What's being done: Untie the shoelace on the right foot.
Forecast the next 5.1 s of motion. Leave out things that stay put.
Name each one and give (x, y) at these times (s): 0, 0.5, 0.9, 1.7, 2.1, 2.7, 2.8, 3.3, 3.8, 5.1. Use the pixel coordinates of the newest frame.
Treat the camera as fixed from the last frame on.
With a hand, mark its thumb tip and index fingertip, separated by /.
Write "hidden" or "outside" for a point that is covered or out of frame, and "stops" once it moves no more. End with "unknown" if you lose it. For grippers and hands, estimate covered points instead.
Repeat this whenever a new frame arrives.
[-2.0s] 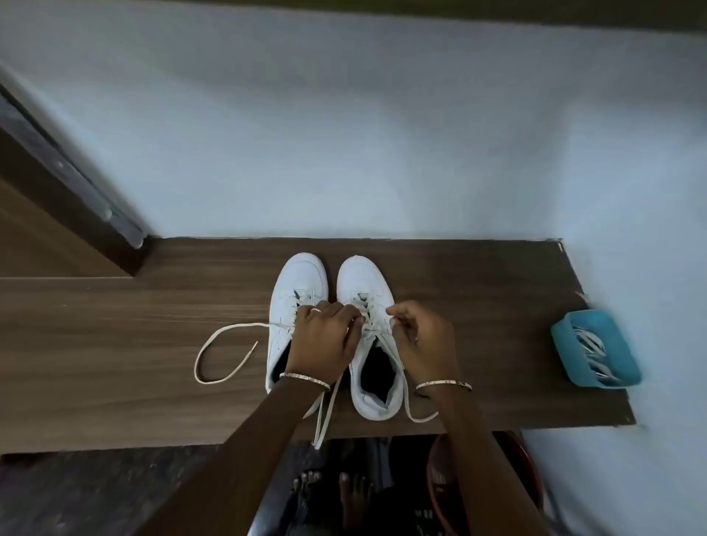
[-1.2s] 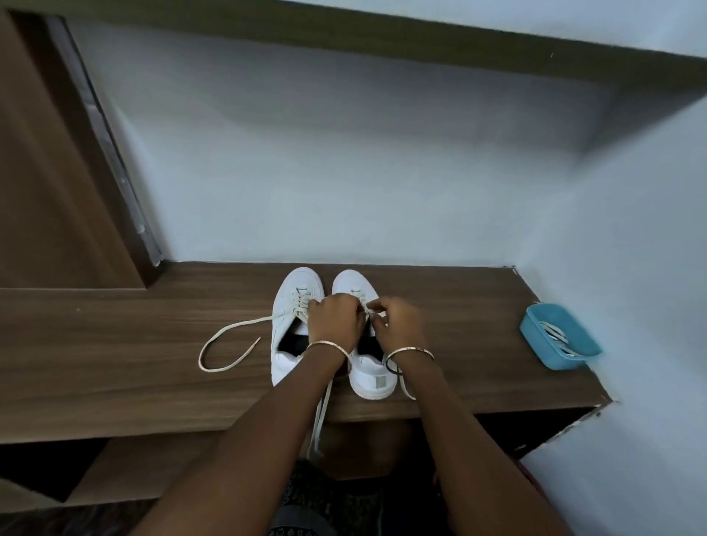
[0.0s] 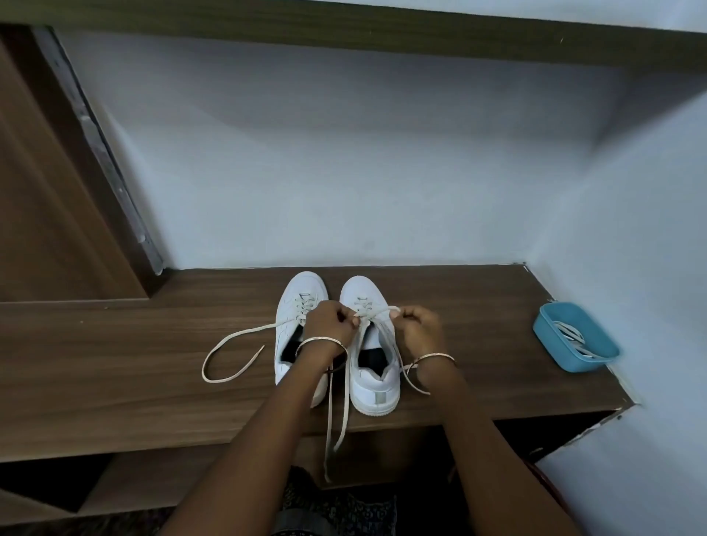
white shoelace: (372, 315) (404, 335) (394, 334) (376, 309) (365, 316) (373, 316) (372, 314) (368, 314) (365, 315) (375, 318)
left hand: (353, 320)/(355, 325) (259, 289)/(269, 285) (390, 333)/(387, 316) (311, 265)/(309, 273) (300, 306)/(289, 300) (366, 314)/(370, 315) (363, 312)/(367, 312) (362, 311)/(355, 313) (354, 310)/(350, 313) (374, 322)/(373, 315)
right hand: (390, 314)/(391, 318) (493, 324)/(486, 323) (411, 332)/(399, 323) (467, 311)/(459, 318) (407, 321)/(406, 319) (392, 315)/(385, 313) (386, 315)/(374, 311) (386, 316)/(375, 313) (377, 312)/(370, 316) (403, 321)/(391, 312)

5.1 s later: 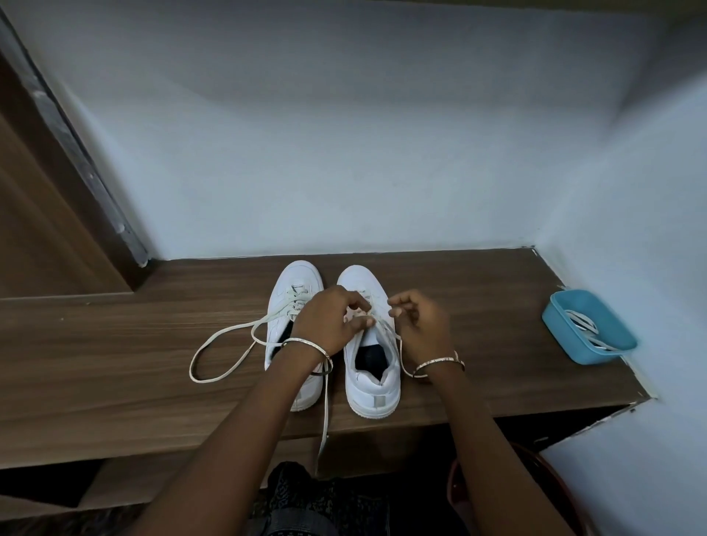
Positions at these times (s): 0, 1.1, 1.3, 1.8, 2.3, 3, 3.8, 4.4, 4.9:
white shoelace: (372, 313) (348, 309) (343, 311) (336, 310) (331, 313) (337, 315) (370, 313) (354, 313) (381, 318)
left hand: (371, 317)/(370, 309) (321, 281)/(320, 291) (320, 274)/(329, 304) (292, 278)/(302, 305) (252, 272)/(267, 286) (280, 302)/(269, 298) (354, 322)/(341, 332) stops
right hand: (403, 315)/(390, 306) (383, 328)/(388, 328) (385, 328)/(390, 327) (388, 329)/(391, 329) (387, 327)/(391, 328) (379, 325)/(369, 308) (415, 293)/(404, 305) (370, 326)/(366, 323) (449, 328)/(446, 330)

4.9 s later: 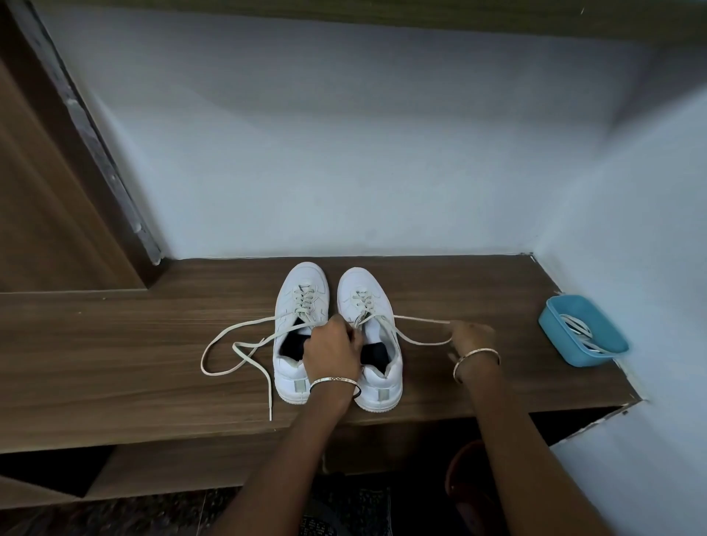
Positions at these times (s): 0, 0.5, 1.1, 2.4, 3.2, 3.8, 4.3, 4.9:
white shoelace: (383, 318) (364, 316) (387, 325) (358, 301) (340, 312) (361, 309) (343, 313) (361, 308)
left hand: (354, 324)/(344, 333) (355, 322)/(343, 331) (356, 323)/(345, 328) (316, 265)/(313, 276) (271, 316)/(260, 306) (349, 296)/(349, 302) (263, 305)/(250, 296) (357, 317)/(347, 325)
right hand: (449, 329)/(445, 331) (372, 319)/(371, 321) (443, 326)/(444, 326) (391, 324)/(393, 328) (391, 324)/(394, 330) (389, 324)/(394, 329) (391, 325)/(395, 330) (377, 321)/(371, 306)

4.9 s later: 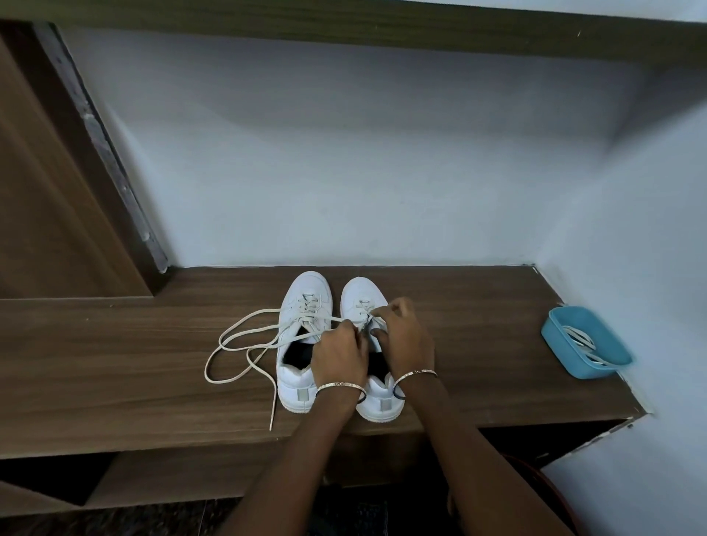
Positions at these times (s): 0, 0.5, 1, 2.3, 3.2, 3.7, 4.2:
white sneaker: (372, 348) (373, 347) (375, 348) (374, 354) (375, 371) stops
white shoelace: (365, 317) (370, 317) (384, 320) (395, 337) (375, 335) (369, 334) (383, 337)
left hand: (361, 327)/(350, 334) (355, 328)/(344, 336) (353, 329)/(344, 337) (354, 337)/(349, 343) (368, 348)/(356, 340) (361, 337)/(352, 333) (371, 324)/(367, 325)
right hand: (379, 330)/(374, 316) (399, 292)/(401, 309) (450, 338)/(440, 341) (474, 342)/(472, 347) (386, 354)/(387, 339) (377, 337)/(373, 328) (389, 347)/(393, 346)

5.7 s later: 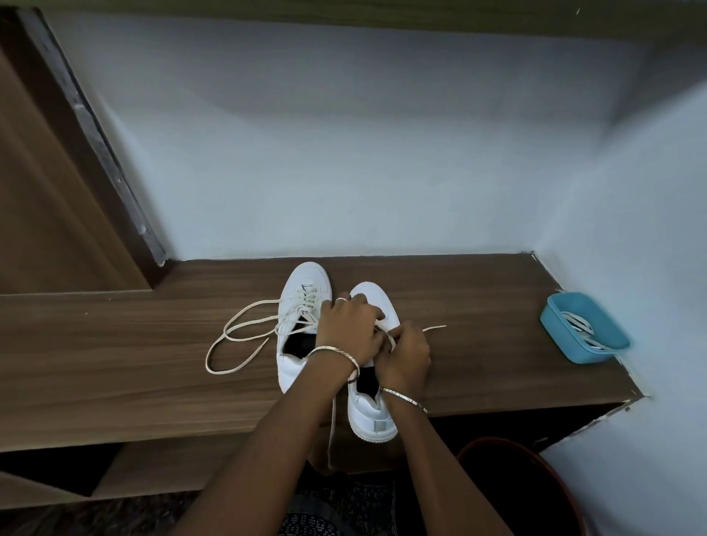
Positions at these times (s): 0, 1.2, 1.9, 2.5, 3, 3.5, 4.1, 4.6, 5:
white shoelace: (383, 329) (369, 317) (375, 319) (364, 318) (373, 317) (389, 331) (385, 322) (376, 314) (374, 315)
left hand: (378, 327)/(378, 315) (358, 319)/(347, 311) (352, 328)/(342, 334) (349, 332)/(338, 338) (349, 332)/(337, 338) (350, 333)/(337, 337) (367, 320)/(371, 311) (347, 300)/(346, 298) (361, 314)/(364, 311)
right hand: (387, 339)/(391, 341) (385, 332)/(379, 318) (415, 302)/(405, 316) (399, 329)/(403, 314) (395, 316)/(399, 314) (456, 339)/(459, 347) (392, 331)/(396, 330) (398, 331)/(402, 330) (399, 332)/(404, 331)

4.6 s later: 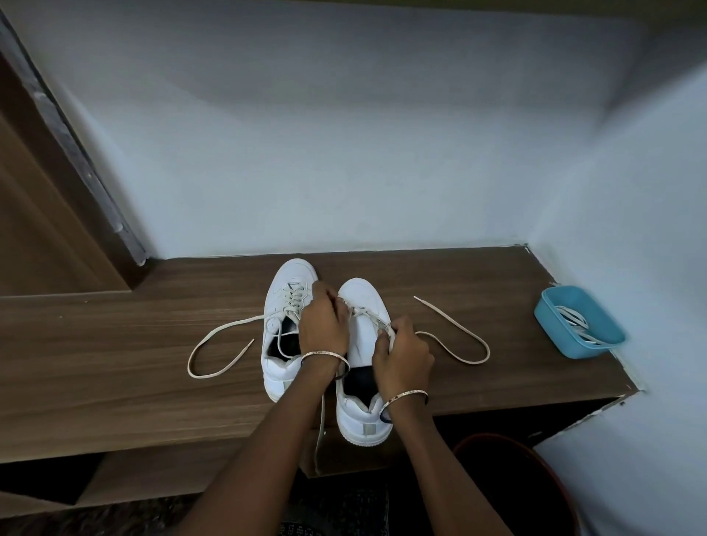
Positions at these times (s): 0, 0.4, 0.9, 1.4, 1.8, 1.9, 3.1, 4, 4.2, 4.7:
white shoelace: (366, 313) (363, 313) (341, 309) (355, 313) (374, 321) (376, 323) (374, 320) (336, 316) (339, 314) (357, 312)
left hand: (335, 299)/(334, 297) (350, 313)/(352, 310) (300, 272)/(307, 295) (340, 297)/(335, 301) (360, 311)/(354, 310) (360, 313)/(355, 314) (359, 310)/(356, 310) (363, 333)/(348, 331) (345, 333)/(338, 327) (338, 335)/(328, 329)
right hand: (388, 331)/(392, 329) (389, 331)/(394, 330) (386, 333)/(391, 331) (386, 335)/(391, 331) (386, 333)/(394, 332) (384, 331)/(393, 333) (386, 336)/(392, 334) (373, 330)/(368, 307) (364, 327)/(359, 311) (408, 283)/(384, 311)

